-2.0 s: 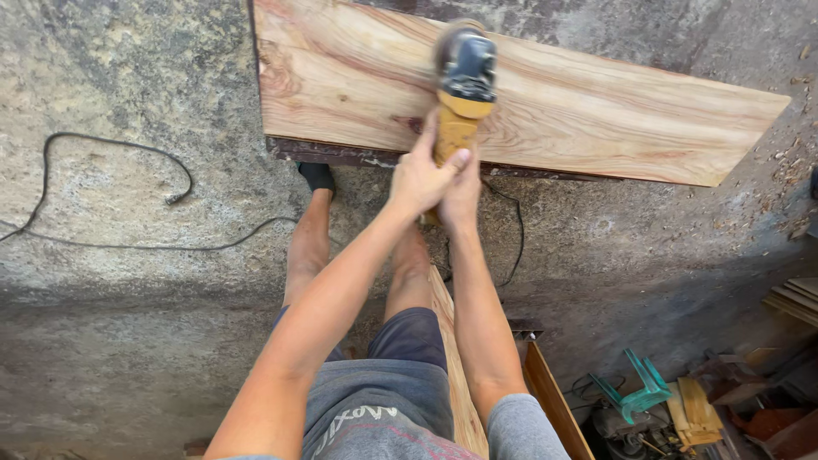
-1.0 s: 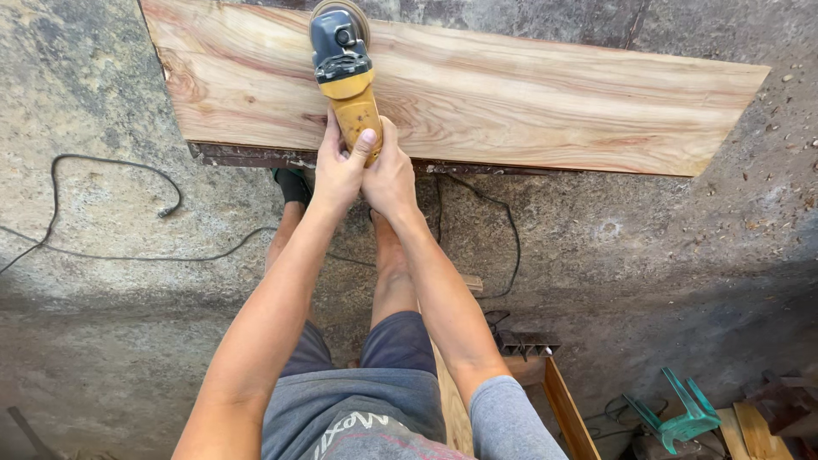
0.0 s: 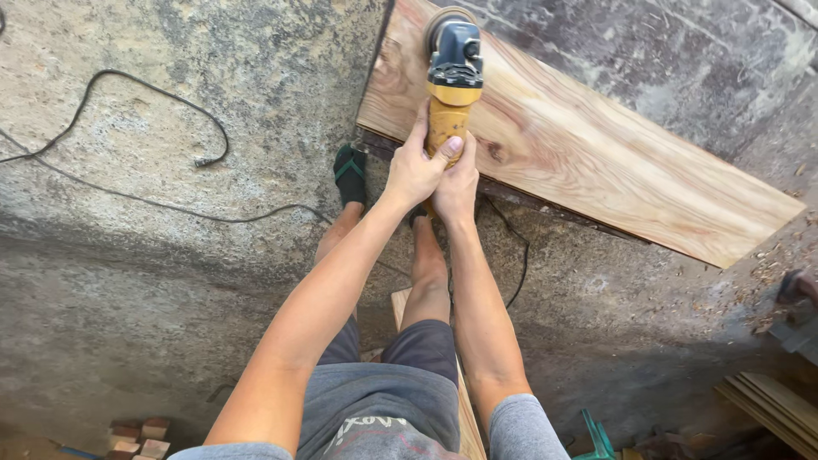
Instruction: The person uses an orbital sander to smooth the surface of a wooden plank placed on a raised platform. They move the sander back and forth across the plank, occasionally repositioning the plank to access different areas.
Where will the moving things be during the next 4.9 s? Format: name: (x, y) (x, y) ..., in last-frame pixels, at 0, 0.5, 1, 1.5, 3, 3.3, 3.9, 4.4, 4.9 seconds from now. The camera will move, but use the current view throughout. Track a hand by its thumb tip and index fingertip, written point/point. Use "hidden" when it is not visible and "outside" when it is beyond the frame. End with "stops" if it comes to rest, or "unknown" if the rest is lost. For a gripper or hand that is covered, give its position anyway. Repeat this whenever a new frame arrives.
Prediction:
yellow and black power sander: (452, 93) (412, 101) (419, 97) (402, 102) (546, 162) (460, 88) (475, 115) (580, 167) (435, 76)
left hand: (460, 141)/(425, 96) (418, 144)/(385, 105) (424, 143)/(391, 103) (412, 145)/(382, 105) (543, 202)/(517, 153) (467, 135)/(432, 91) (480, 159)/(449, 113) (569, 205)/(552, 156) (438, 121)/(406, 79)
right hand: (435, 145)/(456, 129) (392, 149)/(416, 129) (398, 148)/(423, 127) (386, 151)/(412, 129) (513, 199)/(520, 190) (439, 143)/(463, 124) (451, 164)/(477, 145) (543, 197)/(547, 190) (414, 138)/(441, 113)

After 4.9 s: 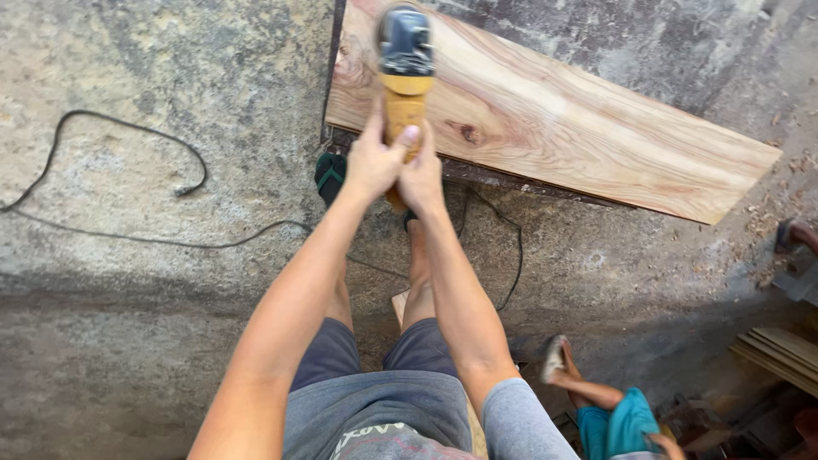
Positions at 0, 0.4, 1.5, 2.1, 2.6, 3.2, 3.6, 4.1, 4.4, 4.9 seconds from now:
yellow and black power sander: (406, 87) (454, 117) (411, 109) (475, 147) (542, 166) (557, 173) (632, 197) (489, 169) (417, 140) (406, 142)
left hand: (415, 130)/(379, 94) (466, 156)/(429, 118) (427, 149)/(385, 116) (471, 182)/(441, 143) (544, 207)/(515, 165) (578, 214)/(545, 177) (629, 233)/(603, 190) (499, 209)/(464, 171) (428, 180)/(395, 147) (421, 180)/(389, 146)
right hand: (393, 150)/(418, 123) (433, 170)/(461, 143) (400, 163)/(422, 135) (451, 183)/(459, 170) (515, 209)/(534, 192) (541, 220)/(560, 195) (608, 228)/(600, 220) (476, 212)/(489, 194) (405, 190)/(426, 165) (399, 191)/(417, 168)

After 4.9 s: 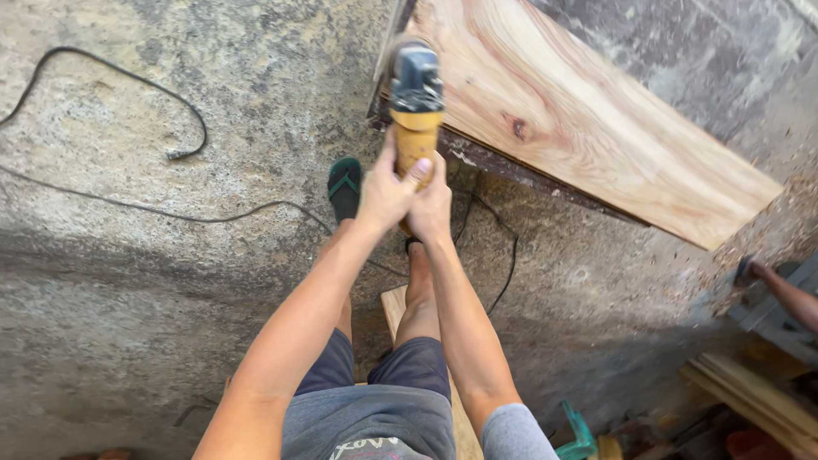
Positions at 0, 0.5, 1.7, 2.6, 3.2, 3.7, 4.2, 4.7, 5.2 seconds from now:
yellow and black power sander: (417, 119) (430, 118) (419, 96) (425, 148) (479, 184) (559, 219) (569, 220) (456, 150) (459, 181)
left hand: (431, 162)/(396, 121) (441, 160)/(407, 123) (433, 145)/(395, 101) (428, 191)/(397, 149) (484, 224)/(456, 179) (564, 256)/(538, 212) (571, 256)/(551, 211) (467, 193)/(434, 153) (478, 221)/(448, 184)
right hand: (402, 172)/(422, 150) (409, 172)/(433, 145) (404, 159)/(429, 135) (402, 193)/(420, 175) (454, 224)/(473, 205) (529, 252)/(544, 239) (534, 249)/(540, 240) (436, 198)/(456, 173) (446, 229)/(470, 198)

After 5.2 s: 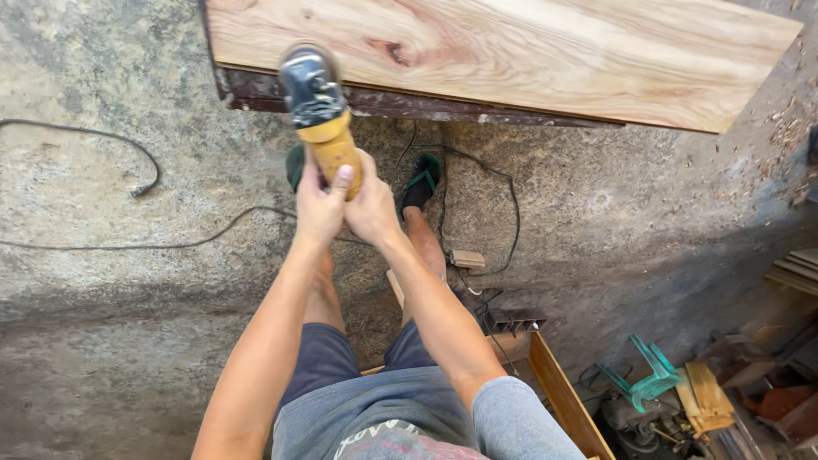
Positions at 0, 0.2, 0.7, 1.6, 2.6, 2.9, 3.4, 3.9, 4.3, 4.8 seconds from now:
yellow and black power sander: (323, 129) (441, 139) (566, 160) (648, 158) (282, 96) (327, 110) (551, 146) (559, 139) (616, 163) (434, 107)
left hand: (350, 167)/(320, 136) (459, 180)/(421, 141) (576, 199)/(541, 157) (646, 193)/(624, 148) (303, 135)/(265, 107) (350, 151)/(320, 120) (559, 185)/(522, 145) (581, 177)/(540, 140) (614, 198)/(592, 154) (449, 149)/(410, 111)
right hand: (326, 187)/(350, 146) (423, 190)/(448, 162) (533, 201)/(553, 180) (615, 186)/(611, 179) (281, 155)/(302, 123) (330, 169)/(352, 136) (522, 186)/(536, 173) (539, 186)/(553, 165) (587, 190)/(582, 183) (424, 155)/(435, 141)

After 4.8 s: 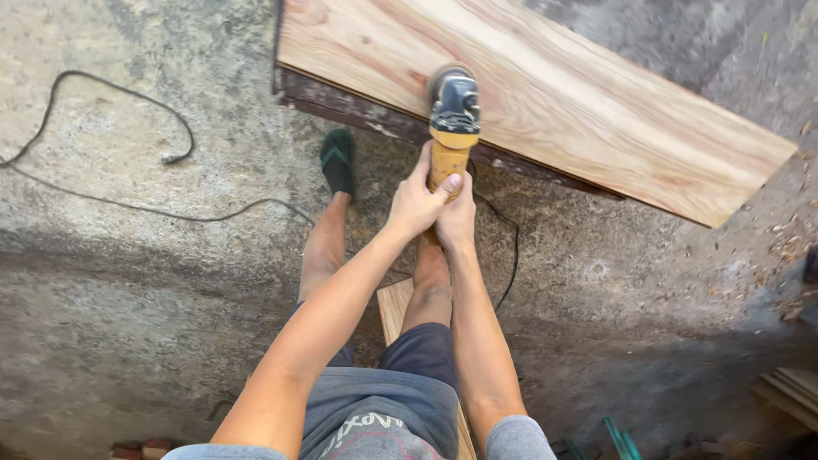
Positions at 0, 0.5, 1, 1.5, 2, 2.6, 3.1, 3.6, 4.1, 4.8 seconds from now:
yellow and black power sander: (452, 138) (299, 68) (488, 139) (594, 192) (465, 116) (290, 54) (497, 129) (645, 200) (667, 194) (496, 118)
left hand: (459, 179)/(429, 138) (316, 105)/(303, 83) (492, 181)/(464, 137) (585, 229)/(571, 183) (464, 157)/(434, 115) (312, 93)/(288, 67) (500, 173)/(471, 130) (642, 237)/(614, 191) (669, 231)/(636, 186) (507, 158)/(467, 121)
right hand: (436, 180)/(449, 169) (299, 136)/(325, 104) (455, 183)/(480, 168) (565, 219)/(559, 208) (437, 164)/(451, 155) (296, 118)/(327, 90) (469, 174)/(491, 159) (611, 227)/(615, 220) (638, 224)/(635, 220) (473, 170)/(495, 150)

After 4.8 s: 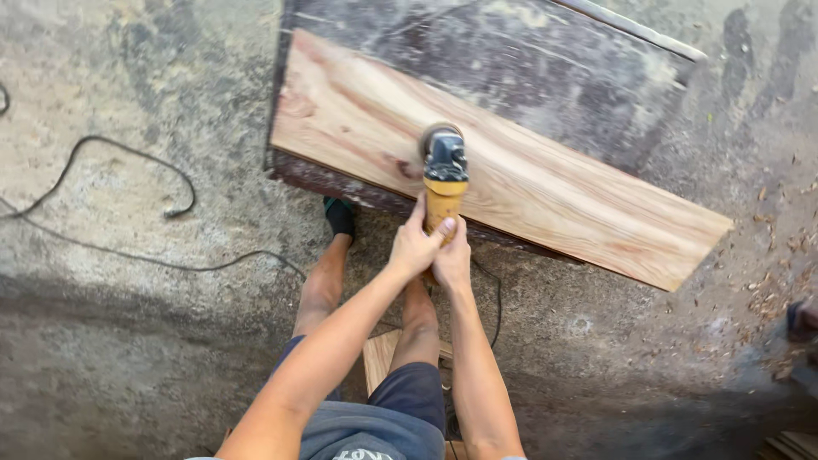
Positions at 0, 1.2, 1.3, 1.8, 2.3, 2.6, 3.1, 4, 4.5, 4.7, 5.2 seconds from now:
yellow and black power sander: (445, 187) (367, 156) (412, 166) (576, 229) (440, 164) (356, 137) (286, 95) (449, 168) (529, 191) (483, 158) (306, 111)
left hand: (452, 221)/(421, 188) (376, 189)/(353, 158) (421, 203)/(395, 169) (567, 261)/(550, 219) (444, 201)/(415, 168) (360, 171)/(335, 144) (296, 119)/(272, 101) (452, 202)/(427, 170) (524, 225)/(505, 185) (481, 195)/(456, 156) (316, 145)/(297, 123)
right hand: (426, 230)/(448, 213) (352, 200)/(380, 182) (392, 209)/(419, 194) (548, 254)/(545, 245) (422, 209)/(440, 198) (345, 181)/(367, 168) (286, 141)/(312, 124) (426, 207)/(447, 198) (504, 221)/(503, 217) (459, 198)/(469, 194) (305, 161)/(326, 145)

